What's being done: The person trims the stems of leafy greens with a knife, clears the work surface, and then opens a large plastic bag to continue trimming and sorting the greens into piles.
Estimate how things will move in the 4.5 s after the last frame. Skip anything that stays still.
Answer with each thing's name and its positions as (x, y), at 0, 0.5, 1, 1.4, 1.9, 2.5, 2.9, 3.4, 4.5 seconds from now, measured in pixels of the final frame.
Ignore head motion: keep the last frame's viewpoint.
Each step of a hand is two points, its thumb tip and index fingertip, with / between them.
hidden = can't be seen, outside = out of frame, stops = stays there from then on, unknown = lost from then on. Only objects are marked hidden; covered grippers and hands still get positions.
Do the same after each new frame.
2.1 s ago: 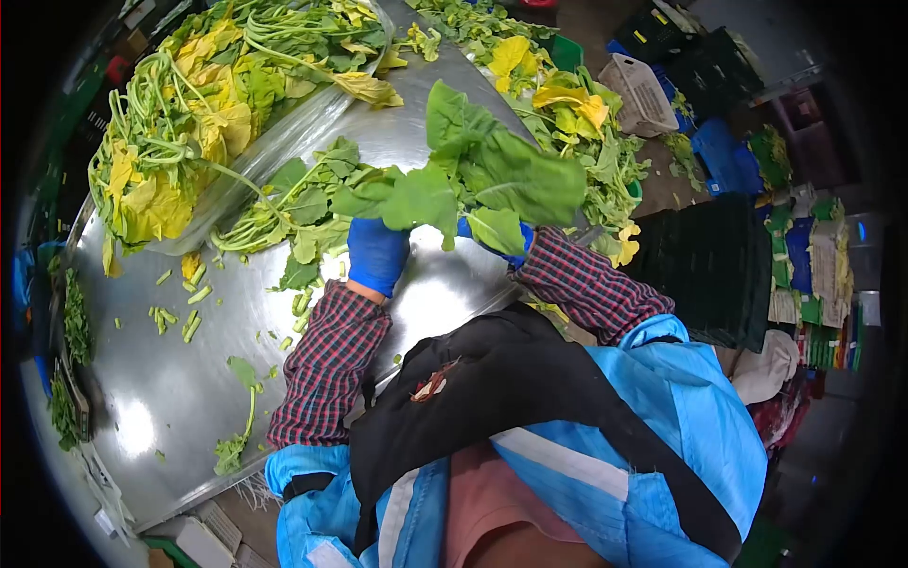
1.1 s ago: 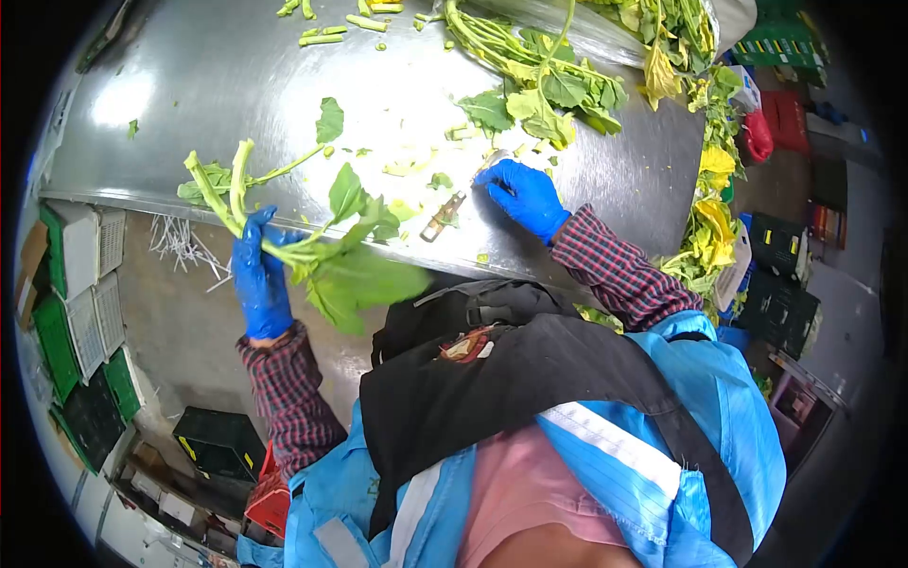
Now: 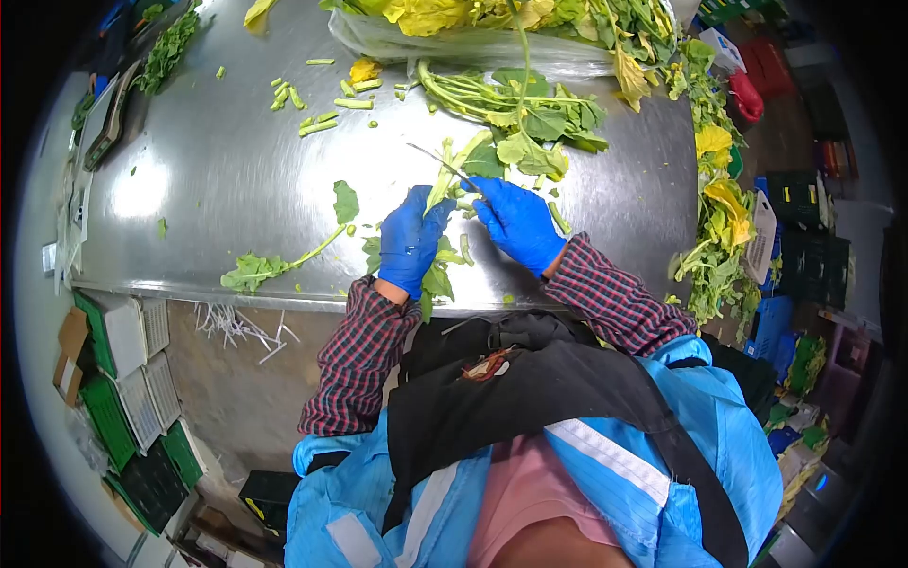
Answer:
small knife with wooden handle: (455, 170) (430, 160) (482, 196) (512, 219) stops
bunch of broad-leaved green stems: (433, 230) (449, 191) (426, 196) (278, 176) (238, 172) stops
armful of green and yellow leafy stems: (426, 14) (426, 14) (426, 14) (426, 14) (426, 14) outside outside outside (655, 167)
left hand: (449, 205)/(441, 203) (390, 133)/(410, 127) (406, 136)/(419, 123) (243, 107)/(208, 101) unknown
right hand: (480, 210)/(470, 182) (467, 161)/(443, 156) (450, 158)/(432, 160) (516, 168)/(499, 170) (528, 76)/(547, 41) outside outside outside (692, 250)/(697, 229)

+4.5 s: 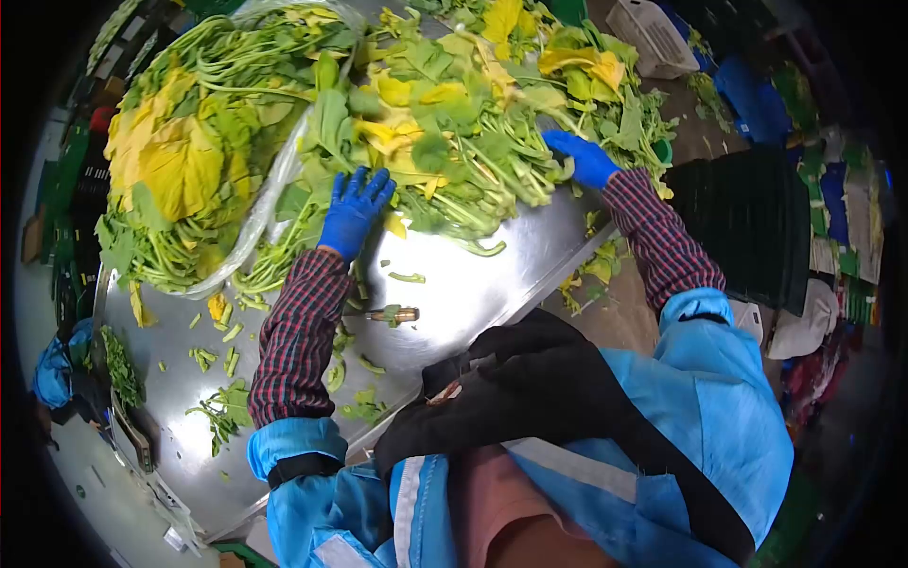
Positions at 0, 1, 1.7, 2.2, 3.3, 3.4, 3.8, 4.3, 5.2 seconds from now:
armful of green and yellow leafy stems: (443, 135) (436, 140) (415, 163) (386, 163) (374, 158) (391, 163) (394, 148) stops
clump of long stems with yellow leaves: hidden (520, 103) (556, 89) (557, 111) stops
small bunch of thick green shoots: hidden hidden hidden hidden hidden hidden (474, 174) (458, 179) (391, 182)
left hand: (371, 209)/(394, 188) (443, 204)/(423, 202) (402, 217)/(406, 213) (406, 228)/(405, 216) (371, 249)/(367, 241) (373, 262)/(363, 255) (463, 222)/(451, 195) (432, 217)/(419, 193) (450, 218)/(447, 203)
right hand: (562, 157)/(544, 133) (513, 165)/(515, 119) (607, 115)/(604, 109) (468, 228)/(466, 180) (509, 159)/(500, 159) (550, 146)/(529, 143) (466, 228)/(452, 220) (477, 196)/(460, 196) (491, 181)/(484, 179)

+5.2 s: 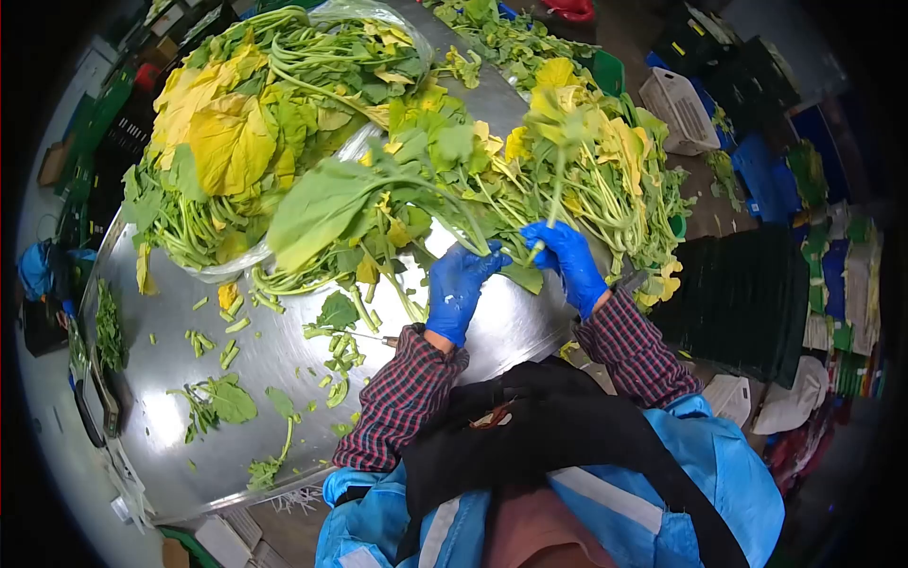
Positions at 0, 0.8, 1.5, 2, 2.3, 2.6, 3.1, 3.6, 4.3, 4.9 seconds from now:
clump of long stems with yellow leaves: (613, 170) (613, 170) (613, 170) (617, 162) (617, 164) (638, 185) stops
small bunch of thick green shoots: (447, 213) (425, 236) (477, 284) (446, 281) (445, 274) (437, 278) (436, 277) (457, 278) (480, 246) (457, 235)
branching stalk with green leaves: hidden hidden hidden hidden hidden hidden (522, 184) (527, 181) (541, 180) (523, 195)
left hand: (496, 258)/(494, 244) (457, 270)/(472, 252) (450, 265)/(469, 264) (427, 273)/(438, 257) (424, 268)/(426, 250) (423, 276)/(418, 258) (425, 279)/(423, 258) (449, 277)/(446, 259) (507, 252)/(497, 237) (487, 248)/(471, 247)
right hand: (537, 231)/(529, 228) (530, 255)/(518, 245) (491, 262)/(486, 258) (599, 214)/(607, 186) (651, 191)/(662, 175) (537, 259)/(542, 220) (621, 192)/(599, 191) (576, 208)/(574, 183) (520, 259)/(523, 236) (508, 250)/(517, 226)

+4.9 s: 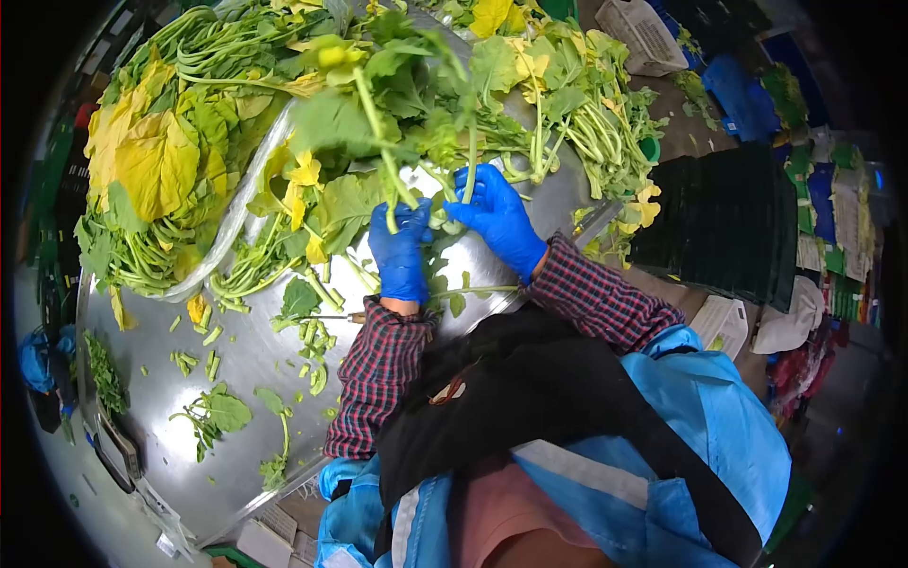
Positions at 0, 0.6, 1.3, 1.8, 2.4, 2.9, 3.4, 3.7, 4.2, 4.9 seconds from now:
small bunch of thick green shoots: (393, 199) (345, 194) (410, 226) (437, 225) (409, 230) (410, 222) (441, 218) (452, 218) (447, 202) (409, 226)
branching stalk with green leaves: (454, 142) (517, 122) (438, 150) (587, 211) (547, 117) (547, 117) (547, 117) (547, 117) hidden hidden
left hand: (428, 206)/(411, 208) (358, 203)/(354, 201) (443, 248)/(444, 231) (446, 241)/(437, 228) (452, 258)/(425, 231) (452, 250)/(425, 208) (469, 242)/(433, 208) (475, 241)/(440, 204) (463, 233)/(454, 211) (382, 253)/(393, 240)
right hand: (449, 206)/(456, 177) (502, 190)/(503, 168) (445, 225)/(434, 206) (460, 288)/(450, 289) (488, 192)/(484, 179) (457, 245)/(442, 214) (458, 244)/(439, 220) (454, 242)/(437, 207) (455, 240)/(455, 166) (727, 23)/(735, 34)

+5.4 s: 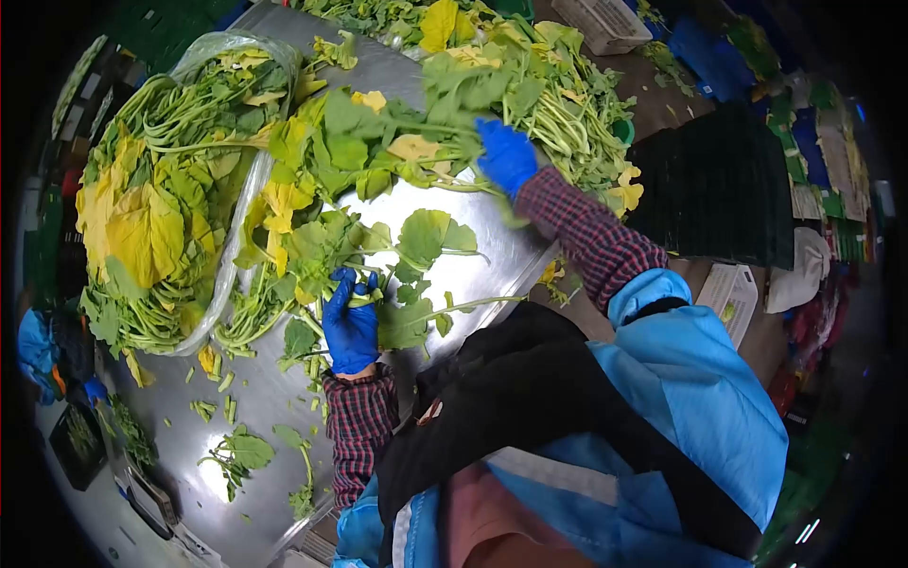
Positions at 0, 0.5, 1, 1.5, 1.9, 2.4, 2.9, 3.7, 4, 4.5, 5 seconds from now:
small knife with wooden handle: (337, 362) (337, 362) (337, 362) (337, 362) (337, 362) (337, 362) hidden hidden hidden (339, 356) (322, 338)
small bunch of thick green shoots: (343, 273) (332, 268) (336, 257) (339, 232) (361, 243) (344, 265) (398, 324) (296, 430) (287, 464) (296, 427) (294, 394)
long stalk with green leaves: hidden (438, 116) (430, 72) (410, 153) (407, 155) (350, 171) (311, 212) hidden hidden hidden hidden
left hand: (342, 287)/(342, 270) (320, 301)/(318, 285) (366, 258)/(358, 242) (369, 229)/(361, 223) (392, 249)/(380, 232) (382, 256)/(377, 246) (420, 310)/(419, 299) (309, 420)/(307, 400) (277, 468)/(278, 447) (297, 430)/(306, 414) (306, 395)/(300, 400)
right hand: (479, 153)/(481, 127) (498, 127)/(490, 114) (471, 114)/(460, 119) (425, 224)/(414, 223) (416, 253)/(411, 235) (402, 256)/(399, 238) (420, 311)/(370, 321) (316, 420)/(299, 409) (314, 466)/(286, 452) (368, 364)/(352, 342) (345, 364)/(333, 357)

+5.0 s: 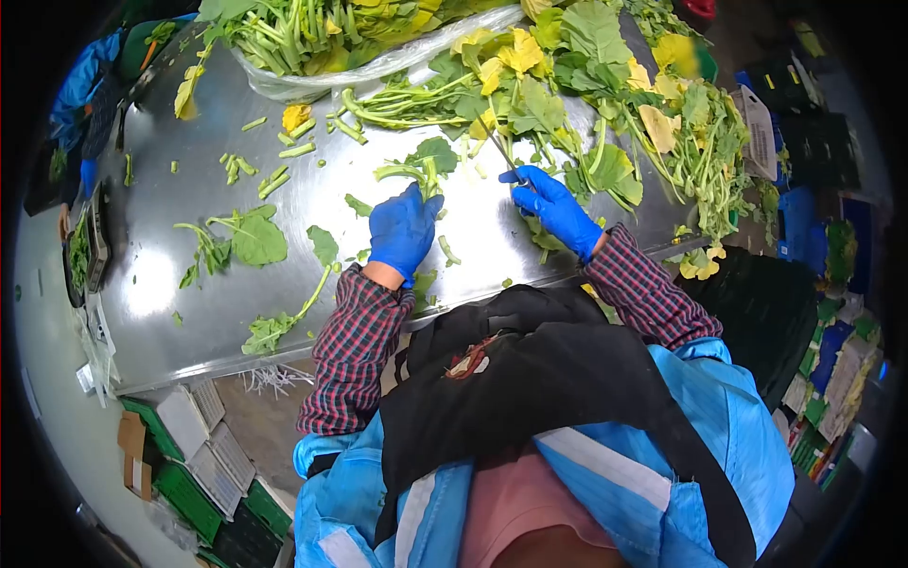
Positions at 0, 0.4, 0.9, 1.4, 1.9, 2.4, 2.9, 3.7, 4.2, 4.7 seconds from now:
small knife with wooden handle: (509, 162) (467, 185) (495, 206) (453, 229) (392, 255) (415, 225) (415, 225) hidden hidden hidden
armful of green and yellow leafy stems: (522, 82) (522, 82) (522, 82) (522, 82) (522, 82) (540, 94) (668, 107) (653, 102) (629, 80) (659, 80)
small bunch of thick green shoots: (423, 192) (437, 188) (408, 194) (180, 262) (204, 243) (192, 260) (192, 260) (192, 260) (192, 260) hidden
left hand: (440, 199)/(420, 202) (459, 207)/(441, 205) (448, 201)/(430, 196) (172, 219)/(182, 222) (202, 226)/(185, 219) (276, 125)/(272, 103) (366, 77)/(371, 45) (644, 157)/(631, 128) (633, 161)/(627, 150) (639, 156)/(640, 133)
right hand: (517, 198)/(505, 185) (492, 208)/(477, 190) (505, 231)/(495, 224) (469, 242)/(457, 238) (420, 253)/(405, 237) (463, 115)/(437, 80) (679, 132)/(658, 109) (649, 130)/(645, 140) (655, 144)/(656, 132) (692, 129)/(693, 99)

